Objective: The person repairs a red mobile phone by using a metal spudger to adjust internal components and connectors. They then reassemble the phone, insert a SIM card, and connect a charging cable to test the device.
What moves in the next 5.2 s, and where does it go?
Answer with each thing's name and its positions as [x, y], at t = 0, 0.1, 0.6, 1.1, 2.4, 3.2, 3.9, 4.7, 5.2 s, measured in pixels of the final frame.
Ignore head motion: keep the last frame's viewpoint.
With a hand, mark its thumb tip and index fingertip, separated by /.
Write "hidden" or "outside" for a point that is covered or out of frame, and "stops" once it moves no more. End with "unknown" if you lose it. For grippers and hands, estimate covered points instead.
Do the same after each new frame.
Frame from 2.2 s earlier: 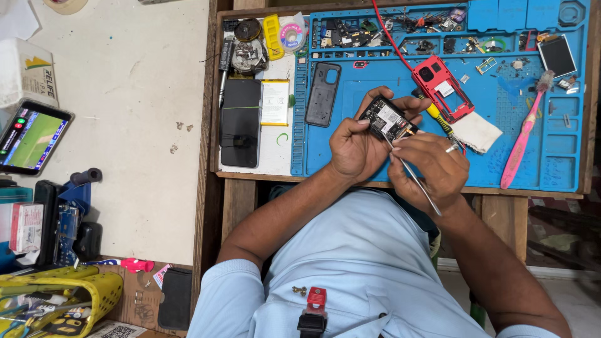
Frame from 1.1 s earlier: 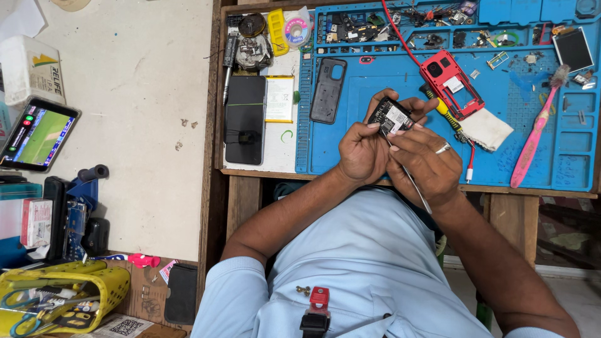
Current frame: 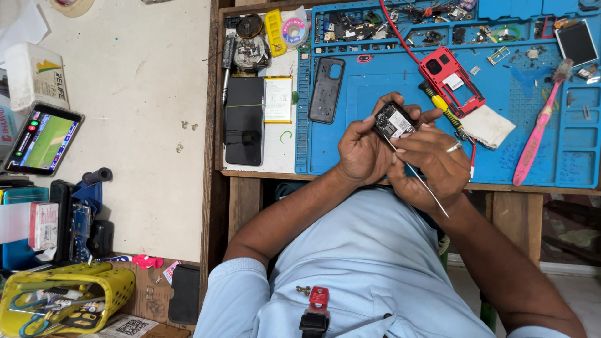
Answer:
opened black phone body with circuit board: [399, 131] [400, 132] [399, 130] [396, 130] [409, 150] [418, 146] [410, 149] stops
metal spudger: [418, 177] [415, 174] [402, 179] [399, 181] [470, 142] [465, 173] [472, 150] [493, 137] [497, 128]
left hand: [371, 117]/[401, 104] [373, 109]/[404, 107] [377, 111]/[404, 106] [377, 114]/[403, 103] [418, 124]/[432, 108] [407, 150]/[417, 131] [411, 136]/[414, 117] [408, 129]/[409, 112] [408, 131]/[413, 112]
right hand: [396, 149]/[402, 152] [394, 147]/[401, 150] [388, 147]/[393, 151] [381, 151]/[389, 154] [429, 123]/[430, 117] [420, 155]/[442, 137] [444, 125]/[446, 113] [443, 116]/[444, 112] [443, 118]/[448, 119]

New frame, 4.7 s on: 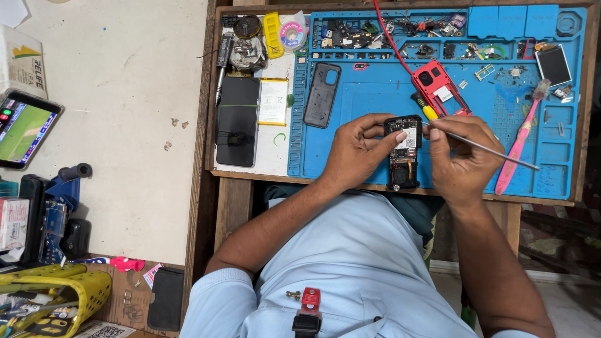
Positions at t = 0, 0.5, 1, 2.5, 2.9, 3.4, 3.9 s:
opened black phone body with circuit board: [404, 152] [403, 155] [407, 160] [385, 171] [382, 172] stops
metal spudger: [481, 146] [483, 138] [490, 141] [445, 151] [444, 134] [449, 133] [447, 139]
left hand: [399, 135]/[400, 119] [400, 137]/[403, 119] [394, 138]/[417, 117] [399, 136]/[415, 145] [397, 148]/[403, 162] [399, 150]/[404, 168] [399, 144]/[405, 169]
right hand: [435, 124]/[436, 121] [433, 127]/[437, 127] [440, 126]/[447, 123] [414, 146]/[417, 138] [420, 148]/[419, 141] [419, 148]/[420, 142] [416, 151]/[414, 143]

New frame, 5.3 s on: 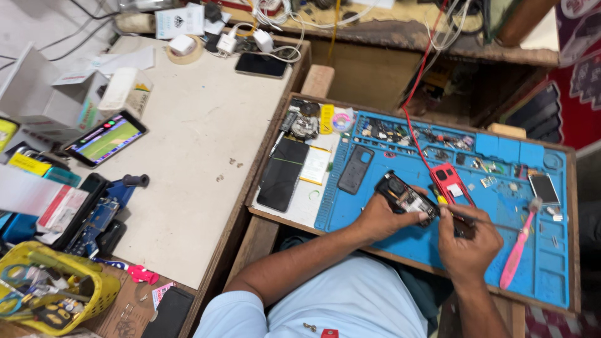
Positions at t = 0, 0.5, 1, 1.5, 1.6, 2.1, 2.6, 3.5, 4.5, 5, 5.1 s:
left hand: [424, 216]/[426, 193] [420, 217]/[421, 195] [421, 218]/[423, 196] [421, 220]/[424, 199] [420, 220]/[423, 199] [420, 221]/[424, 201] [422, 223]/[426, 203] [416, 224]/[424, 198] stops
right hand: [443, 206]/[449, 204] [443, 207]/[450, 204] [443, 207]/[449, 204] [443, 207]/[451, 206] [444, 207]/[451, 206] [444, 210]/[451, 209] [444, 212]/[453, 211] [438, 214]/[448, 211] [442, 216]/[448, 218] [441, 215]/[452, 215] [445, 213]/[457, 212]

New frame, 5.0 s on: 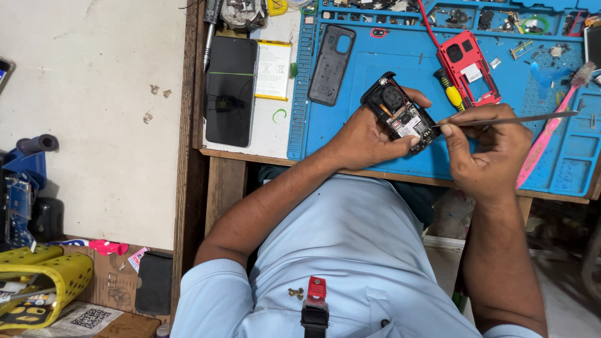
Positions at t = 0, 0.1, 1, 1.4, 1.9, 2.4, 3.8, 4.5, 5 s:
opened black phone body with circuit board: [400, 113] [400, 112] [394, 108] [396, 111] [393, 106] [388, 102] [397, 109] [395, 104] [395, 101]
metal spudger: [505, 120] [513, 119] [497, 125] [489, 138] [487, 114] [476, 115] [449, 139] [457, 143] [444, 148]
left hand: [414, 143]/[424, 104] [415, 140]/[423, 103] [412, 131]/[409, 87] [416, 134]/[413, 89] [413, 131]/[410, 85] [406, 125]/[403, 81] [414, 126]/[410, 88] [410, 126]/[406, 83] [405, 122]/[405, 85]
right hand: [447, 122]/[462, 121] [453, 120]/[470, 118] [444, 120]/[460, 121] [440, 119]/[456, 121] [448, 114]/[459, 111] [446, 120]/[454, 118] [426, 118]/[435, 115] [438, 120]/[438, 122] [429, 125]/[436, 122]

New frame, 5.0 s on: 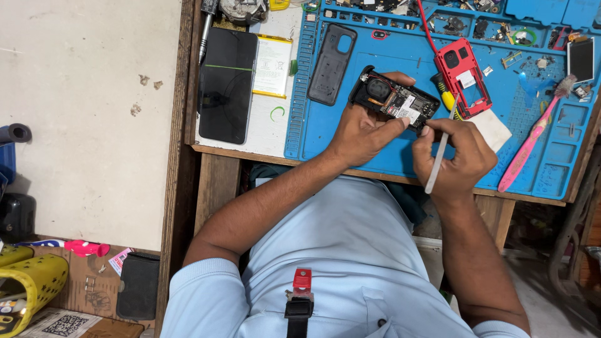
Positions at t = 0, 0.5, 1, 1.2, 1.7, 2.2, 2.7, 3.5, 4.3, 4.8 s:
opened black phone body with circuit board: [394, 100] [393, 100] [395, 101] [399, 102] [403, 109] [403, 109] [403, 109] [400, 107] [386, 108] [396, 114]
metal spudger: [441, 150] [447, 145] [458, 143] [452, 146] [455, 150] [453, 150] [458, 152] [450, 150] [485, 147] [506, 139]
left hand: [403, 122]/[406, 84] [404, 122]/[405, 82] [404, 120]/[411, 81] [403, 120]/[415, 84] [409, 137]/[427, 92] [410, 138]/[426, 95] [409, 139]/[426, 95] [422, 137]/[429, 102] [384, 131]/[414, 104] [388, 138]/[422, 114]
right hand: [427, 126]/[434, 124] [434, 128]/[436, 127] [433, 131]/[443, 121] [424, 130]/[437, 121] [427, 135]/[436, 126] [427, 136]/[438, 127] [432, 138]/[442, 130] [427, 137]/[439, 131] [456, 139]/[460, 130] [470, 144]/[460, 139]

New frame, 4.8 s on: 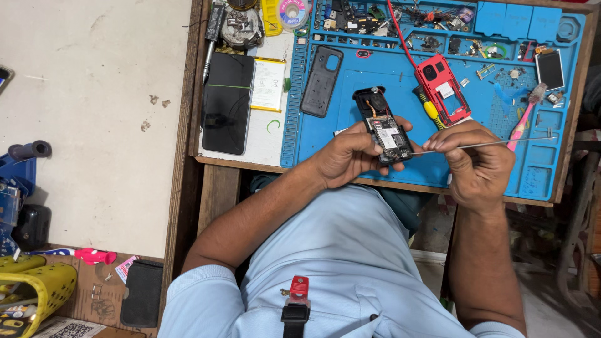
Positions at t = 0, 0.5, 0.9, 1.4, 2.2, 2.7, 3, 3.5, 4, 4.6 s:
opened black phone body with circuit board: [382, 126] [389, 128] [385, 123] [387, 128] [383, 129] [383, 128] [383, 128] [386, 129] [386, 126] [395, 122]
metal spudger: [483, 145] [475, 144] [460, 183] [462, 181] [468, 191] [485, 171] [477, 152] [464, 139] [463, 144] [479, 152]
left hand: [375, 148]/[407, 126] [374, 142]/[414, 129] [376, 143]/[407, 121] [385, 162]/[410, 125] [381, 163]/[408, 125] [386, 171]/[409, 125] [383, 169]/[408, 124] [378, 155]/[410, 130] [382, 155]/[409, 128] [390, 157]/[414, 124]
right hand: [450, 150]/[442, 147] [437, 149]/[431, 147] [425, 152]/[429, 155] [432, 156]/[440, 154] [424, 169]/[433, 165] [446, 167]/[440, 161] [444, 160]/[437, 157] [437, 151]/[436, 148] [439, 151]/[439, 148] [457, 157]/[456, 152]

